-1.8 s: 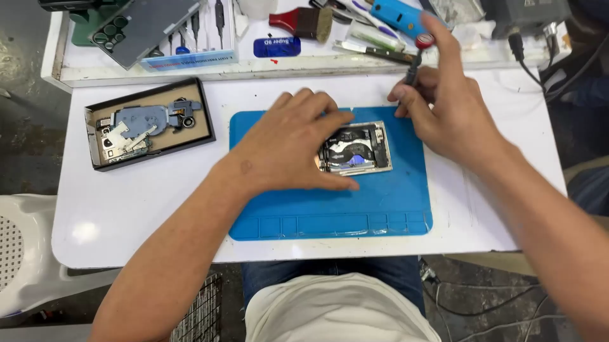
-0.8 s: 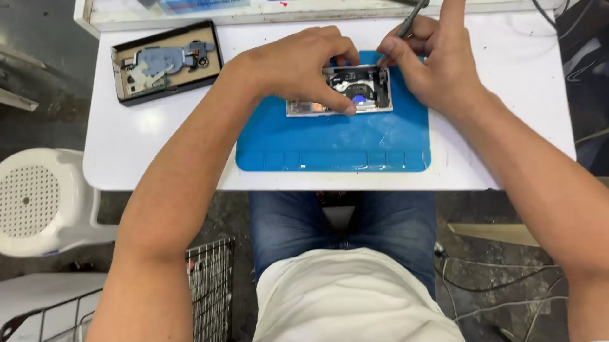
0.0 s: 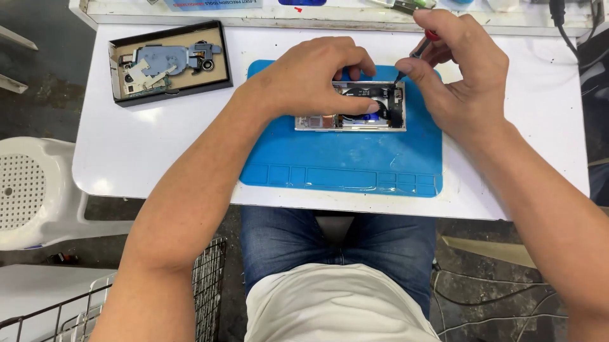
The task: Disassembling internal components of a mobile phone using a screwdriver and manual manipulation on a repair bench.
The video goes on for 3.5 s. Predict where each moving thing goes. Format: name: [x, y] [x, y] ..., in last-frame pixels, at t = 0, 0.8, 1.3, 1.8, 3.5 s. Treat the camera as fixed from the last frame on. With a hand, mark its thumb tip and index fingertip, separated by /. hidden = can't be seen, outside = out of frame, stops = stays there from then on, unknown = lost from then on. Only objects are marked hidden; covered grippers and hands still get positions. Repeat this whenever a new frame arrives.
left hand: [374, 108]/[371, 75] [377, 106]/[376, 74] [378, 101]/[380, 68] [375, 87]/[380, 68] [397, 77]/[411, 40]
right hand: [399, 59]/[420, 21] [422, 52]/[417, 14] [417, 52]/[420, 5] [429, 46]/[425, 10] [417, 55]/[415, 8]

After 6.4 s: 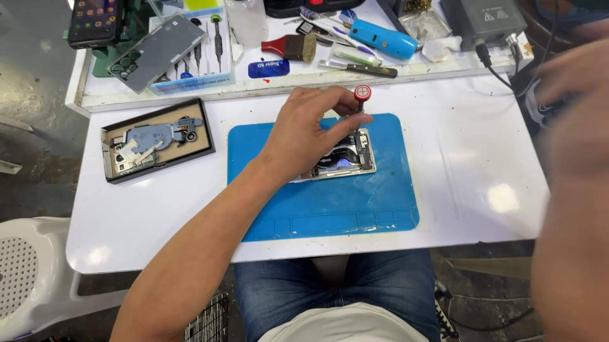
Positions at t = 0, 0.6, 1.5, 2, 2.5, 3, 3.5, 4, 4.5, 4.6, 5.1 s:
red-capped precision screwdriver: [361, 110] [370, 104] [380, 99] [383, 98] [373, 113] [374, 113] [375, 108] [375, 106] [375, 105] [376, 107] [384, 96]
left hand: [370, 122]/[358, 116] [353, 135]/[353, 126] [349, 130]/[353, 129] [349, 131]/[351, 131] [350, 132]/[351, 132] [358, 182]/[355, 126] [353, 175]/[353, 123] stops
right hand: [563, 76]/[537, 91] [365, 113]/[371, 66] [371, 112]/[386, 55] [373, 110]/[387, 57] [370, 114]/[365, 89] [376, 113]/[367, 83] [378, 104]/[373, 76] [384, 100]/[371, 77] [385, 100]/[373, 75] [377, 102]/[372, 73] [377, 106]/[392, 56]

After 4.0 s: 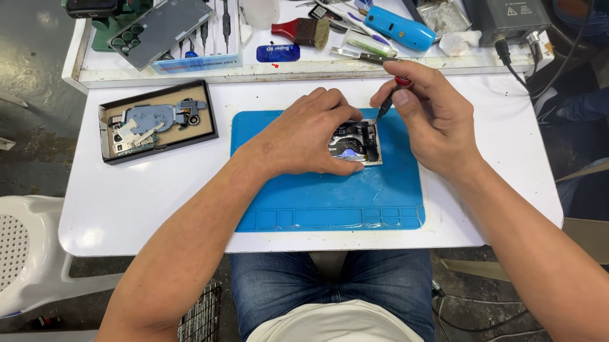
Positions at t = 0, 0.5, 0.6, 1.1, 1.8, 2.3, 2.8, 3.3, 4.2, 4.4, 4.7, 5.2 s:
red-capped precision screwdriver: [389, 100] [390, 99] [390, 101] [399, 90] [421, 78] [423, 79] [405, 91] [402, 98] [389, 117] stops
left hand: [360, 171]/[361, 117] [359, 170]/[362, 117] [360, 170]/[363, 117] [361, 170]/[362, 117] [375, 123]/[368, 122] [376, 117]/[365, 113] [312, 89]/[313, 79] [319, 99]/[324, 94] [166, 115]/[182, 113] [161, 123]/[175, 119] [185, 83]/[202, 70] [376, 135]/[372, 130]
right hand: [400, 93]/[387, 68] [401, 94]/[389, 66] [392, 95]/[389, 64] [390, 100]/[412, 47] [406, 82]/[434, 32] [411, 85]/[438, 32] [390, 98]/[414, 48] [388, 104]/[408, 60] [385, 104]/[389, 81] [380, 105]/[388, 83] [394, 110]/[381, 81] [407, 107]/[392, 80]

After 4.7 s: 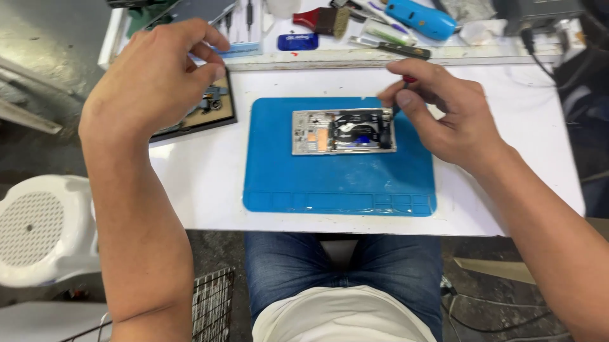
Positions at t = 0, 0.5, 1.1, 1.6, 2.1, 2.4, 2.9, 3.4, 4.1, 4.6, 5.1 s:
red-capped precision screwdriver: [399, 101] [403, 101] [408, 99] [408, 99] [411, 97] [411, 98] [428, 86] [425, 89] [416, 84] [424, 83] [430, 82]
left hand: [207, 67]/[223, 55] [387, 121]/[384, 117] [398, 114]/[411, 77] [387, 122]/[387, 120] [389, 121]/[387, 118] [388, 120]/[387, 118] [393, 123]/[388, 117] [384, 109]/[379, 106] [190, 100]/[183, 110] [278, 88]/[280, 85] [379, 109]/[369, 110]
right hand: [404, 95]/[393, 66] [417, 91]/[404, 65] [395, 97]/[404, 65] [416, 102]/[416, 57] [410, 107]/[415, 58] [401, 107]/[418, 52] [415, 90]/[452, 33] [412, 96]/[444, 39] [401, 91]/[437, 38] [409, 87]/[448, 33] [417, 84]/[457, 30]

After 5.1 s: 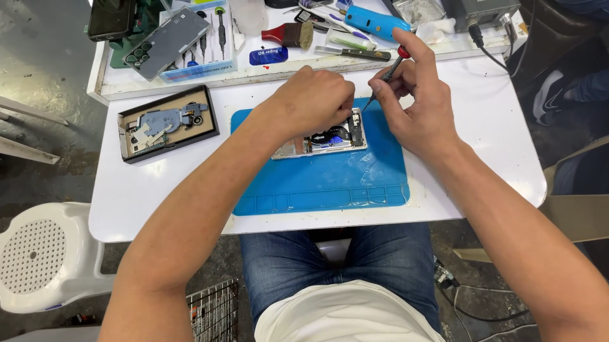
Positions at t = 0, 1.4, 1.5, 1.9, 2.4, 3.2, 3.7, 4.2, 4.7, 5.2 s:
red-capped precision screwdriver: [383, 80] [367, 96] [365, 98] [357, 106] [355, 114] [357, 111] [358, 106] [360, 104] [360, 105] [382, 82]
left hand: [348, 109]/[340, 111] [193, 112]/[192, 115] [179, 115]/[181, 121] [176, 114]/[178, 122] [306, 120]/[315, 113] [344, 130]/[345, 127] [344, 130]/[342, 128] [345, 130]/[343, 129] [344, 130]/[342, 129] [348, 121]/[344, 124]
right hand: [373, 83]/[398, 32] [357, 107]/[365, 59] [358, 109]/[362, 63] [353, 111]/[349, 84] [358, 107]/[346, 81] [359, 107]/[347, 76] [359, 113]/[353, 67] [367, 110]/[358, 61] [361, 117]/[359, 61] [373, 92]/[394, 34]

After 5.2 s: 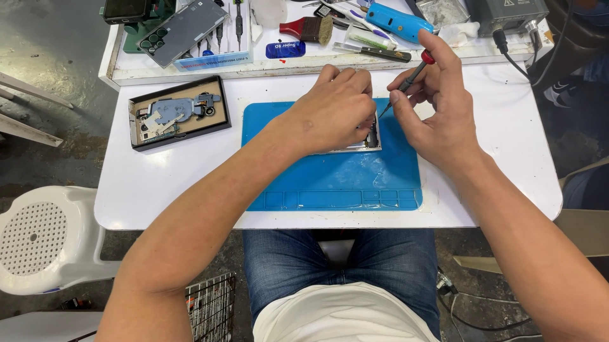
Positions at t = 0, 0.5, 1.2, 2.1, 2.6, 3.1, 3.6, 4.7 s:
red-capped precision screwdriver: [405, 85] [409, 83] [407, 83] [410, 83] [408, 85] [387, 109] [384, 113] [372, 128]
left hand: [363, 123]/[359, 124] [370, 129]/[358, 125] [367, 122]/[358, 121] [369, 123]/[357, 122] [354, 130]/[364, 133] [354, 139]/[366, 131] [353, 142]/[357, 133] [358, 150]/[358, 134]
right hand: [394, 95]/[423, 35] [398, 93]/[428, 33] [397, 95]/[426, 33] [399, 92]/[429, 31] [396, 94]/[426, 34] [380, 117]/[393, 73] [378, 121]/[384, 84] [378, 123]/[364, 96]

